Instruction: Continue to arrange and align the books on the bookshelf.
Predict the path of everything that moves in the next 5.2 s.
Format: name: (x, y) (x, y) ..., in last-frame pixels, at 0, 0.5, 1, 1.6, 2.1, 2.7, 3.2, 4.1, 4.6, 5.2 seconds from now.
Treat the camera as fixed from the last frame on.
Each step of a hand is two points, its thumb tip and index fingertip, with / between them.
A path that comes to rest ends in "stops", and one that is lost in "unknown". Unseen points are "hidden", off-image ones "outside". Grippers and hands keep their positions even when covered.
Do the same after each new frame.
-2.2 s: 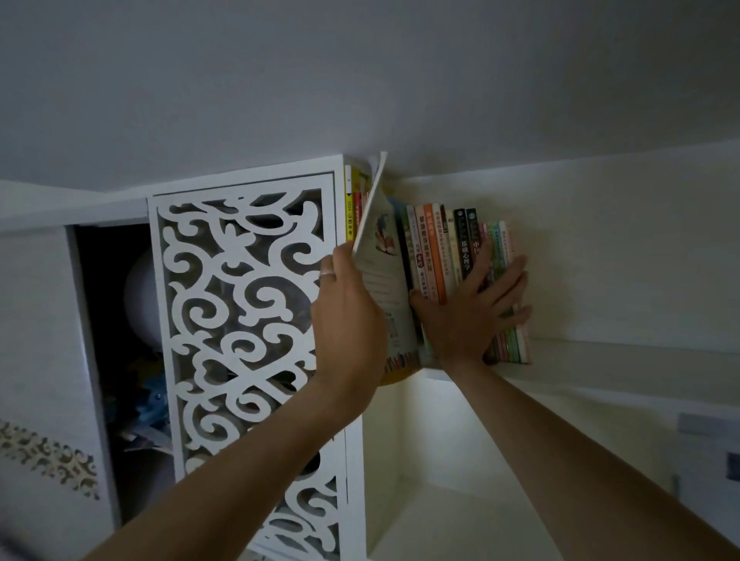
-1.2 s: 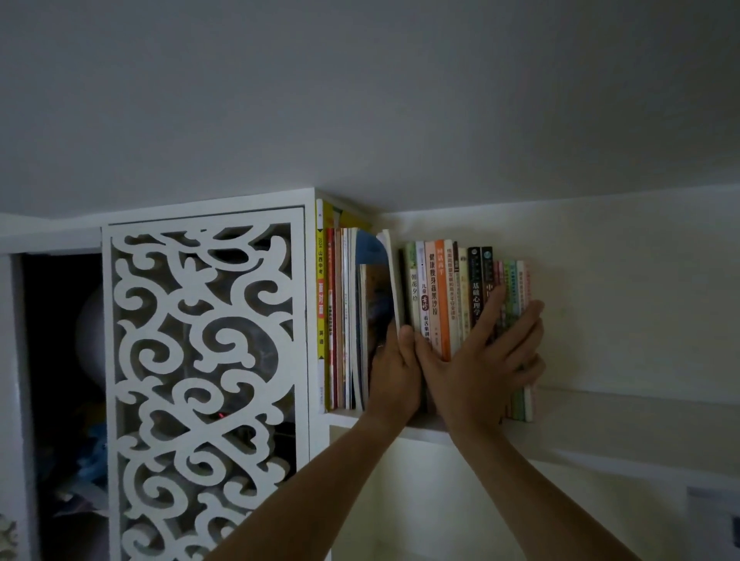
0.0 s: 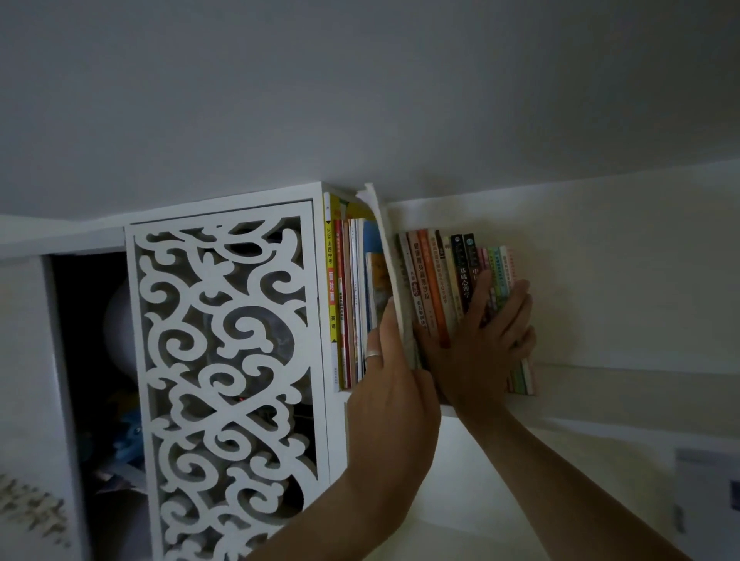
white Duzhe magazine with cyclist cover: (395, 278) (406, 283) (437, 328) (345, 347) (349, 350) (388, 278) (400, 299) (397, 287) (403, 298) (403, 298)
orange illustrated storybook: (377, 295) (377, 295) (377, 295) (377, 295) (377, 295) (377, 295) (377, 295) (377, 295) (377, 295) (401, 329)
bunch of colorful paperbacks: (451, 301) (451, 301) (445, 306) (439, 311) (435, 306) (460, 298) (454, 295) (450, 296) (474, 292) (474, 292)
left hand: (409, 359)/(390, 303) (448, 359)/(434, 310) (393, 318)/(374, 306) (326, 329)/(329, 318) (327, 331)/(333, 317) (385, 294)/(377, 253) (405, 301)/(402, 288) (399, 301)/(398, 274) (386, 289)/(384, 260) (367, 281)/(352, 260)
right hand: (419, 320)/(493, 281) (423, 276)/(414, 283) (475, 295)/(465, 284) (408, 329)/(484, 270) (399, 318)/(480, 274) (417, 302)/(503, 275) (415, 307)/(502, 277) (415, 327)/(489, 283) (410, 330)/(489, 281) (409, 330)/(484, 281)

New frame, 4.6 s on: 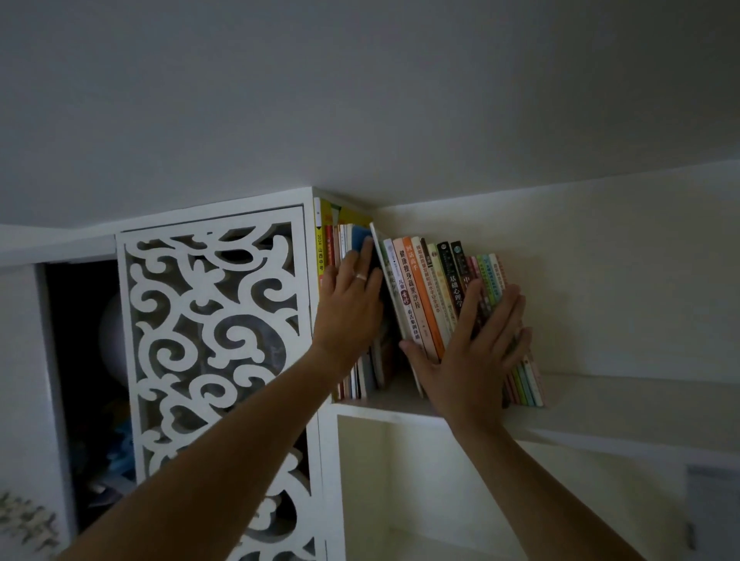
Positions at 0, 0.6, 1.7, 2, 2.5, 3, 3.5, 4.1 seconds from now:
orange illustrated storybook: (379, 353) (382, 341) (500, 366) (590, 333) (567, 294) (528, 319) (480, 315) (467, 304)
thin white paperback: (518, 330) (518, 330) (518, 330) (518, 330) (518, 330) (518, 330) (475, 317) (465, 306)
bunch of colorful paperbacks: (449, 312) (449, 312) (449, 312) (449, 312) (449, 312) (466, 318) (421, 319) (415, 315)
left hand: (380, 297)/(378, 267) (358, 288)/(343, 268) (549, 436)/(566, 434) (545, 328)/(521, 277) (543, 336)/(538, 315) (467, 326)/(441, 283) (453, 336)/(424, 283) (438, 328)/(421, 282)
right hand: (404, 339)/(485, 287) (403, 340)/(480, 287) (558, 339)/(546, 330) (595, 286)/(587, 284) (520, 277)/(499, 279) (497, 332)/(503, 299) (455, 342)/(480, 289) (456, 342)/(469, 307)

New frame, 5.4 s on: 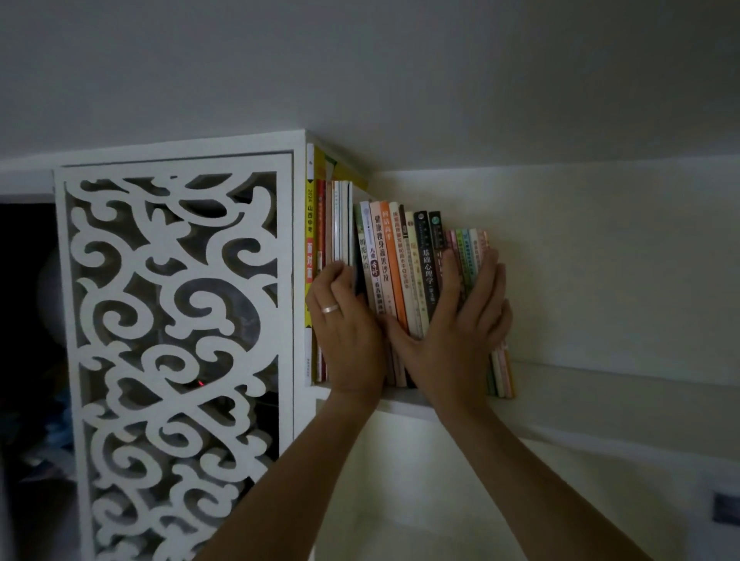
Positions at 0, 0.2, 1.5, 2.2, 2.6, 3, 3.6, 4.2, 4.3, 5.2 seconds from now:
white Duzhe magazine with cyclist cover: (351, 249) (351, 249) (353, 260) (379, 259) (399, 259) (392, 264) (412, 248) stops
thin blue book: (367, 281) (367, 281) (367, 281) (367, 281) (367, 281) (361, 254) (357, 280) (350, 287) (347, 288) (384, 321)
bunch of colorful paperbacks: (420, 295) (420, 295) (420, 295) (442, 295) (460, 293) (457, 295) (463, 297) (463, 297) (463, 297) (445, 300)
left hand: (366, 282)/(346, 270) (363, 289)/(334, 269) (351, 328)/(342, 297) (406, 304)/(387, 283) (424, 312)/(415, 299) (351, 331)/(357, 298) (331, 293)/(349, 275) (335, 319)/(347, 299) (325, 332)/(335, 313) (382, 229)/(387, 201)
right hand: (387, 308)/(458, 257) (389, 307)/(459, 256) (388, 308)/(461, 257) (424, 286)/(475, 257) (396, 286)/(508, 242) (404, 280)/(507, 244) (405, 278)/(509, 245) (395, 294)/(385, 248) (392, 298)/(392, 270) (414, 279)/(503, 227)

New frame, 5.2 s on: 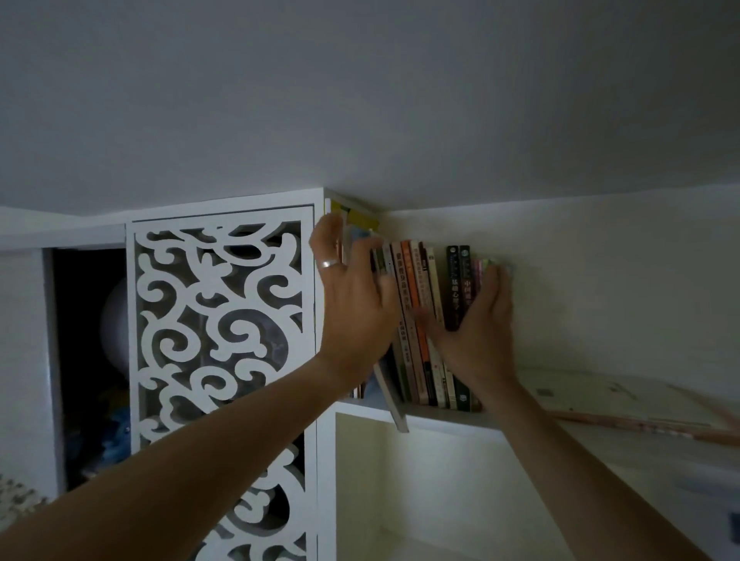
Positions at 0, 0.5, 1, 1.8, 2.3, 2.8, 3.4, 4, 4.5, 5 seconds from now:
orange illustrated storybook: (653, 426) (653, 426) (653, 426) (653, 426) (653, 426) (653, 426) (653, 426) (653, 426) (653, 426) (714, 442)
thin blue book: (382, 341) (372, 317) (359, 293) (359, 307) (364, 301) (360, 297) (365, 301) (372, 311) stops
thin white paperback: (613, 397) (613, 397) (613, 397) (613, 397) (613, 397) (613, 397) (613, 397) (613, 397) (613, 397) (658, 407)
bunch of colorful paperbacks: (443, 324) (435, 322) (435, 325) (435, 325) (435, 325) (435, 325) (435, 325) (433, 325) (426, 323) (428, 321)
left hand: (383, 269)/(385, 247) (355, 250)/(353, 265) (356, 276)/(351, 271) (314, 328)/(343, 325) (358, 302)/(354, 301) (345, 300)/(340, 305) (364, 349)/(360, 331) (416, 337)/(393, 289) (410, 331)/(390, 291) (553, 390)/(540, 372)
right hand: (413, 307)/(490, 261) (382, 329)/(469, 280) (411, 283)/(399, 306) (348, 324)/(361, 327) (361, 366)/(366, 338) (347, 371)/(361, 346) (452, 327)/(489, 292) (455, 333)/(474, 316) (436, 342)/(469, 315) (555, 345)/(555, 359)

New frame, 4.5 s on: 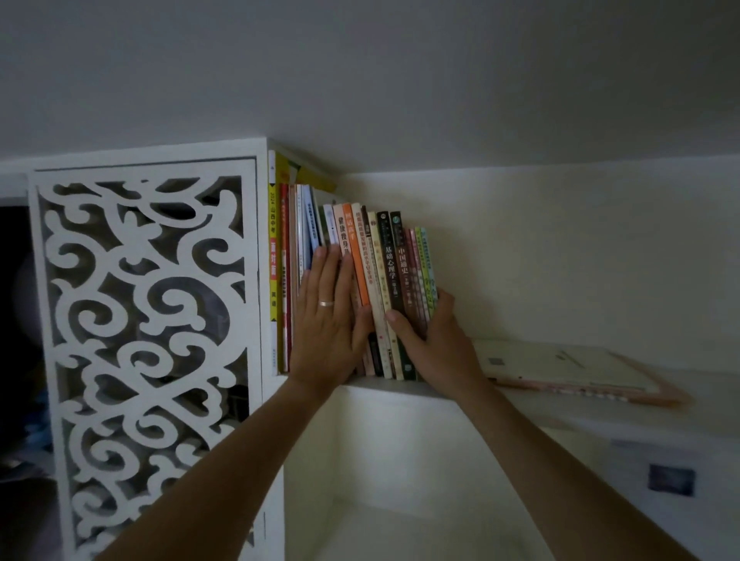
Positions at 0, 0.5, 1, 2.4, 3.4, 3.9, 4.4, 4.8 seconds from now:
white Duzhe magazine with cyclist cover: (318, 226) (318, 226) (318, 226) (318, 226) (318, 226) (318, 226) (319, 244) (312, 240)
orange illustrated storybook: (590, 393) (648, 405) (599, 392) (471, 305) (471, 280) (456, 259) (453, 263) (454, 265)
thin white paperback: (561, 365) (604, 374) (567, 365) (453, 300) (463, 281) (448, 266) (445, 256) (445, 253)
bunch of colorful paperbacks: (380, 293) (382, 290) (382, 290) (382, 290) (403, 291) (396, 288) stops
left hand: (363, 301)/(342, 257) (505, 359)/(493, 341) (561, 384)/(543, 356) (437, 312)/(430, 283) (379, 295)/(336, 255) (342, 299)/(345, 297) (364, 309)/(351, 284) (373, 315)/(348, 276)
right hand: (389, 312)/(425, 284) (509, 314)/(508, 328) (583, 337)/(617, 342) (443, 343)/(448, 302) (410, 355)/(476, 274) (392, 335)/(460, 264) (371, 332)/(449, 267) (372, 331)/(449, 271)

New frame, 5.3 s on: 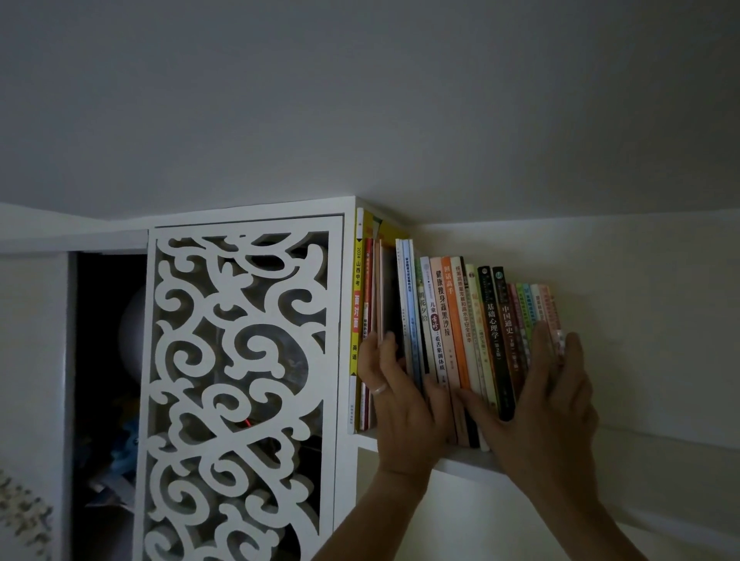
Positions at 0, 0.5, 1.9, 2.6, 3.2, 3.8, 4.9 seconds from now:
orange illustrated storybook: (554, 324) (554, 324) (545, 345) (546, 359) (546, 368) stops
thin white paperback: (542, 312) (542, 312) (535, 345) (534, 358) (535, 367) stops
bunch of colorful paperbacks: (480, 347) (480, 347) (467, 352) stops
left hand: (426, 374)/(393, 333) (427, 380)/(403, 338) (462, 362)/(423, 311) (492, 395)/(481, 332) (442, 367)/(422, 314) (416, 363)/(379, 316) (510, 404)/(482, 331)
right hand: (457, 398)/(542, 332) (459, 397)/(541, 333) (475, 424)/(535, 339) (509, 442)/(538, 344) (532, 410)/(539, 357) (544, 385)/(534, 359) (502, 452)/(522, 354)

